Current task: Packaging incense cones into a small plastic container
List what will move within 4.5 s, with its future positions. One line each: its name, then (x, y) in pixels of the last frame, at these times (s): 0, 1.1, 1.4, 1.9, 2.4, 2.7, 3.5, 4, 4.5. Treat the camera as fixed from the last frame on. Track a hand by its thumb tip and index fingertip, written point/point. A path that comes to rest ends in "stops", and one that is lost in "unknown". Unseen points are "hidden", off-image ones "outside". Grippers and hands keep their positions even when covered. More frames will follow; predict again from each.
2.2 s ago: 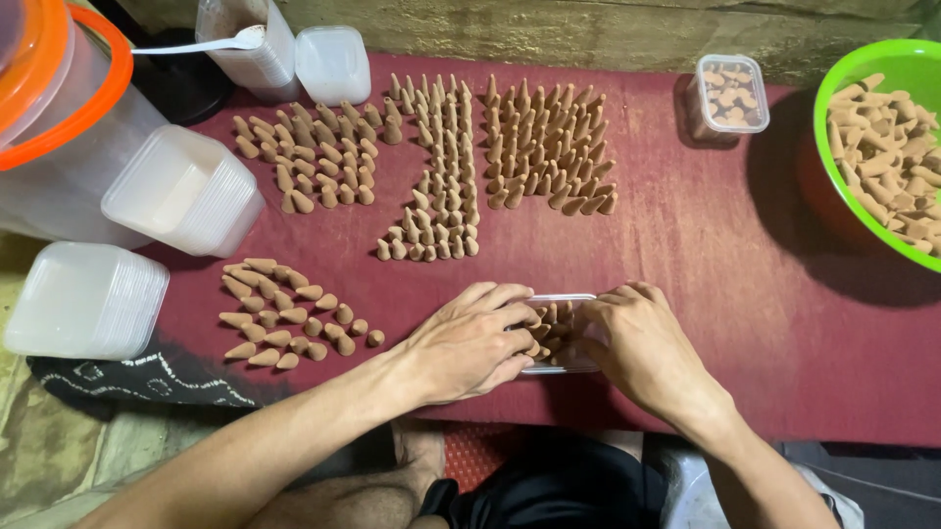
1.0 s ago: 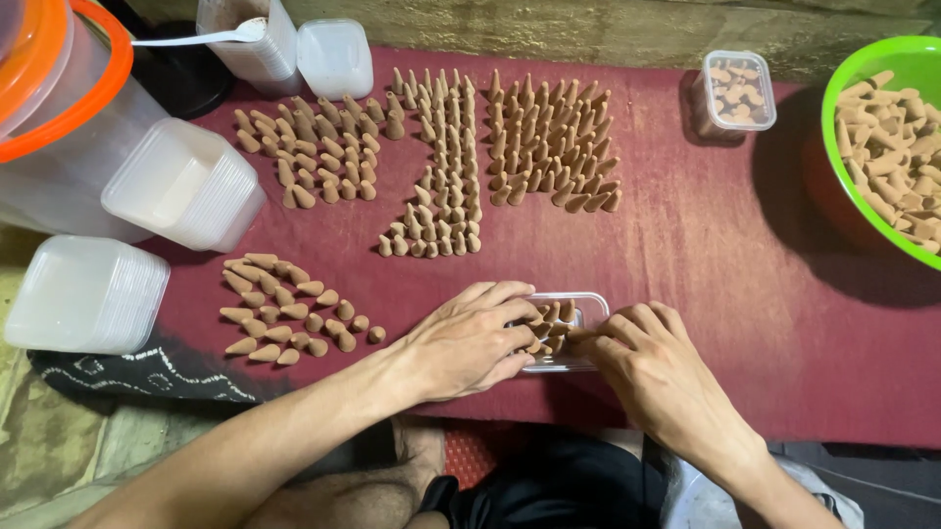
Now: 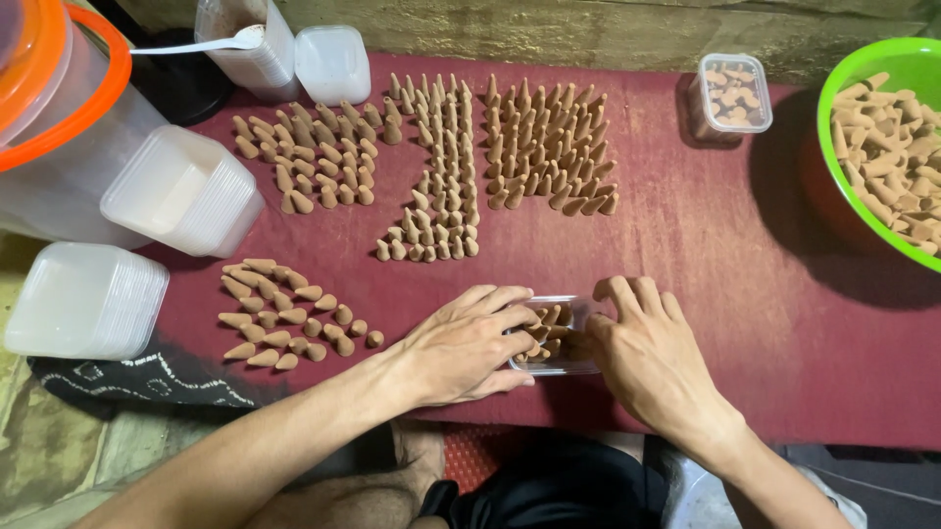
left hand: (531, 382)/(525, 347) (525, 385)/(521, 349) (523, 384)/(521, 348) (521, 383)/(521, 349) (520, 384)/(520, 348) (519, 384)/(523, 345) (430, 257)/(424, 228) (335, 229)/(318, 200) (347, 201)/(343, 182)
right hand: (595, 334)/(587, 327) (597, 345)/(598, 333) (593, 336)/(594, 326) (576, 336)/(580, 327) (577, 343)/(584, 322) (585, 355)/(604, 332) (521, 297)/(517, 272) (416, 219)/(420, 205) (385, 194)/(380, 185)

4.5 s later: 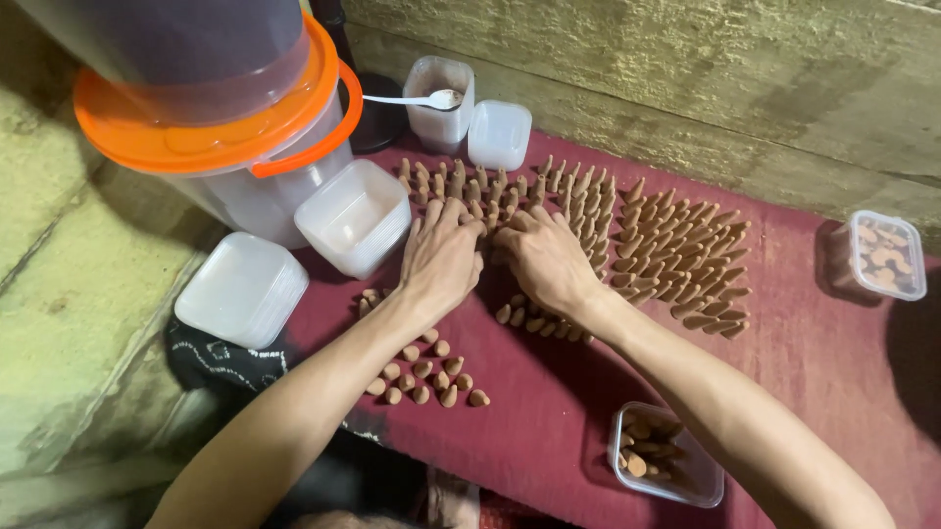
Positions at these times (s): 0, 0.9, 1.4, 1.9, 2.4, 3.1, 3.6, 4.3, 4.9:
brown incense cone: (491, 250) (724, 424) (690, 442) (667, 437) (697, 463) (680, 463) (676, 466) hidden hidden
left hand: (476, 257)/(477, 240) (626, 380)/(616, 368) (656, 429)/(647, 415) (651, 435)/(661, 419) (673, 467)/(695, 454) (640, 517)/(652, 476) (630, 515)/(647, 470) unknown
right hand: (511, 260)/(507, 249) (716, 432)/(708, 422) (689, 456)/(675, 437) (668, 458)/(657, 426) (689, 480)/(699, 468) (679, 489)/(678, 465) (683, 488)/(668, 464) (699, 462)/(693, 433) (652, 424)/(641, 393)

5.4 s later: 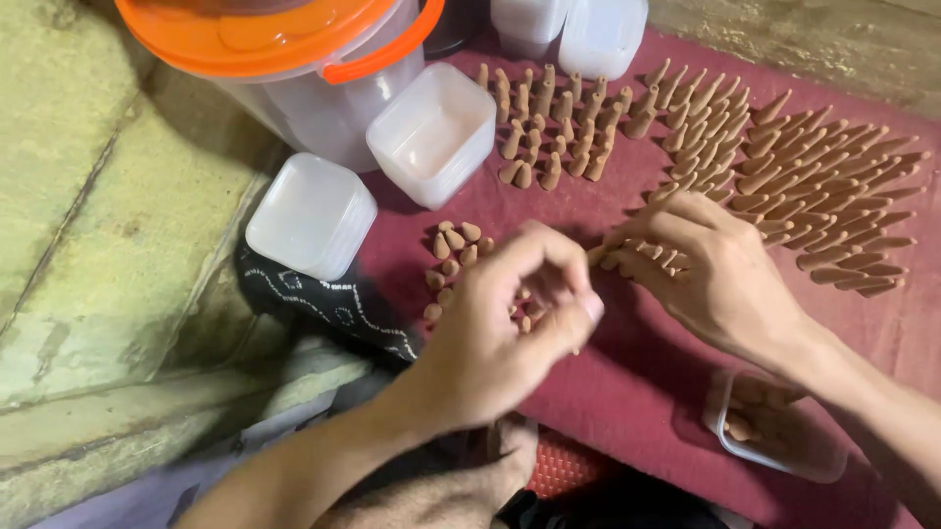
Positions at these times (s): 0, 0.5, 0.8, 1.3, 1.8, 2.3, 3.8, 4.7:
brown incense cone: hidden hidden hidden hidden hidden hidden (892, 442) (876, 424)
left hand: (584, 317)/(587, 314) (543, 212)/(549, 172) (547, 216)/(544, 180) (554, 220)/(551, 189) (545, 223)/(544, 196) (538, 216)/(542, 194) (886, 447)/(879, 419) (823, 438)/(867, 413)
right hand: (628, 262)/(621, 238) (573, 188)/(576, 171) (573, 188)/(571, 174) (575, 160)/(571, 163) (574, 145)/(559, 159) (571, 149)/(558, 149) (868, 442)/(894, 439) (873, 439)/(900, 437)

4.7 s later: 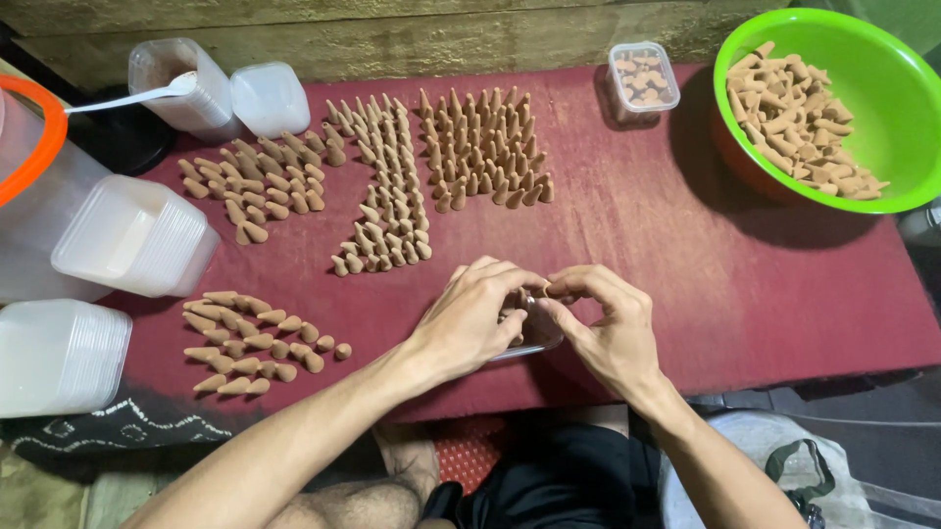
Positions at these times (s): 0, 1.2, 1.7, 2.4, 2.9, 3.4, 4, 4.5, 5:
brown incense cone: (541, 291) (511, 299) hidden hidden hidden hidden hidden hidden hidden
brown incense cone: hidden hidden (299, 205) hidden hidden (319, 213) (428, 246) (514, 293) (539, 320)
left hand: (523, 319)/(542, 287) (503, 349)/(506, 320) (455, 312)/(454, 281) (324, 257)/(286, 199) (342, 264)/(331, 246) (340, 278)/(338, 249) (328, 276)/(324, 250) (518, 300)/(521, 289) (541, 332)/(544, 318)
right hand: (541, 303)/(548, 292) (521, 329)/(516, 317) (478, 298)/(473, 286) (343, 221)/(329, 204) (345, 213)/(333, 199) (354, 216)/(354, 201) (461, 264)/(467, 247) (530, 324)/(539, 306) (552, 343)/(554, 319)

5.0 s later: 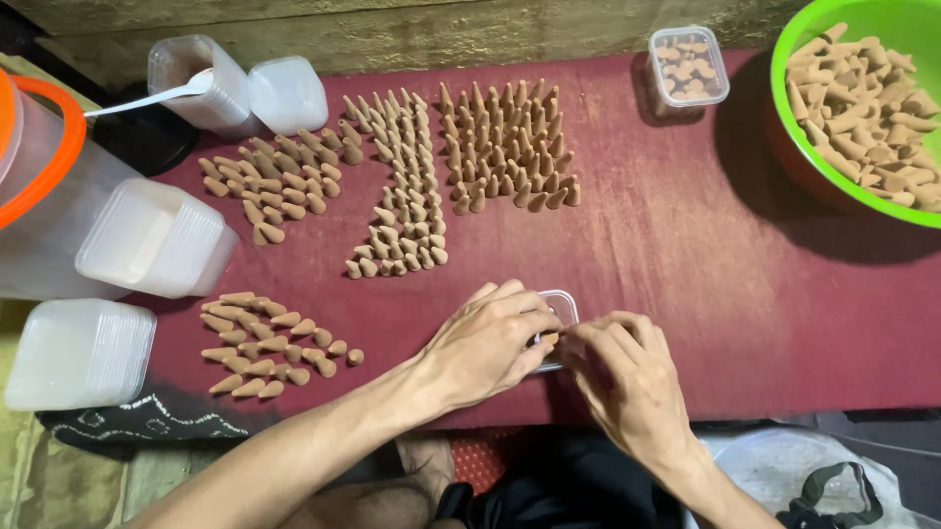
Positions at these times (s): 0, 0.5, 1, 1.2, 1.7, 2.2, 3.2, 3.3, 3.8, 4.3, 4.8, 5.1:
brown incense cone: (272, 232) (272, 232) (272, 232) (272, 232) (272, 232) (272, 232) hidden hidden hidden hidden (374, 238) (439, 265)
left hand: (556, 345)/(560, 328) (553, 348)/(551, 342) (542, 345)/(552, 334) (549, 338)/(562, 324) (573, 335)/(561, 325) (555, 316)/(553, 317) (292, 263)/(270, 223) (293, 253)/(277, 222) (279, 227)/(289, 210) (291, 222)/(300, 218) (368, 249)/(367, 234) (425, 271)/(427, 250)
right hand: (566, 357)/(570, 332) (564, 357)/(565, 328) (567, 357)/(572, 334) (563, 374)/(573, 341) (556, 382)/(567, 345) (562, 389)/(570, 348) (335, 280)/(330, 252) (327, 267)/(317, 243) (331, 283)/(329, 266) (349, 290)/(349, 274) (376, 262)/(365, 221) (444, 286)/(441, 248)

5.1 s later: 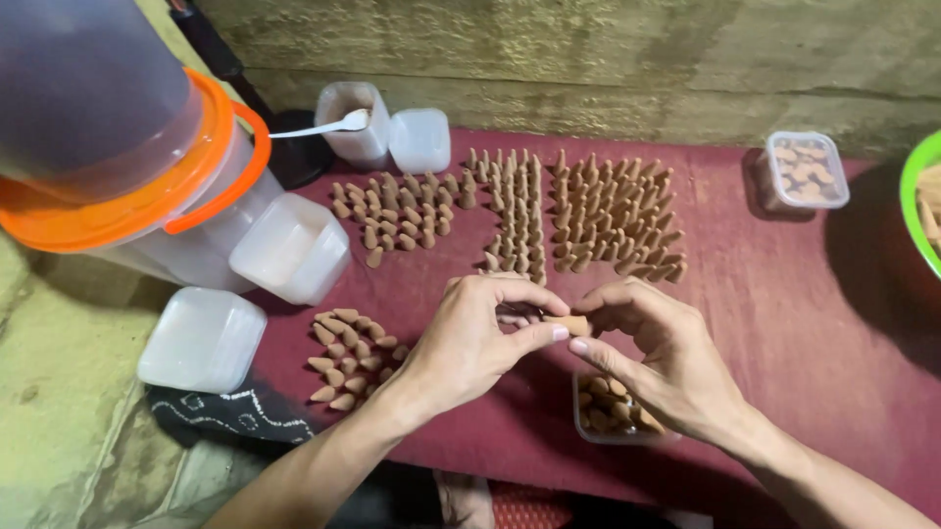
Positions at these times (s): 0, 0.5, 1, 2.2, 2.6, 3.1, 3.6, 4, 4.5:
brown incense cone: (569, 325) (664, 425) (666, 431) (662, 425) (659, 425) (658, 423) (661, 427) (679, 404) (687, 400)
left hand: (567, 330)/(569, 310) (655, 431)/(662, 407) (609, 479)/(648, 410) (594, 435)/(635, 407) (591, 450)/(647, 392) (588, 454)/(636, 409) (596, 431)/(633, 409) (624, 428)/(639, 418) (606, 461)/(642, 428)
right hand: (576, 347)/(578, 310) (674, 443)/(672, 416) (672, 450)/(673, 433) (645, 454)/(642, 426) (641, 464)/(644, 429) (628, 466)/(628, 429) (649, 455)/(646, 426) (682, 414)/(686, 399) (681, 410)/(693, 396)

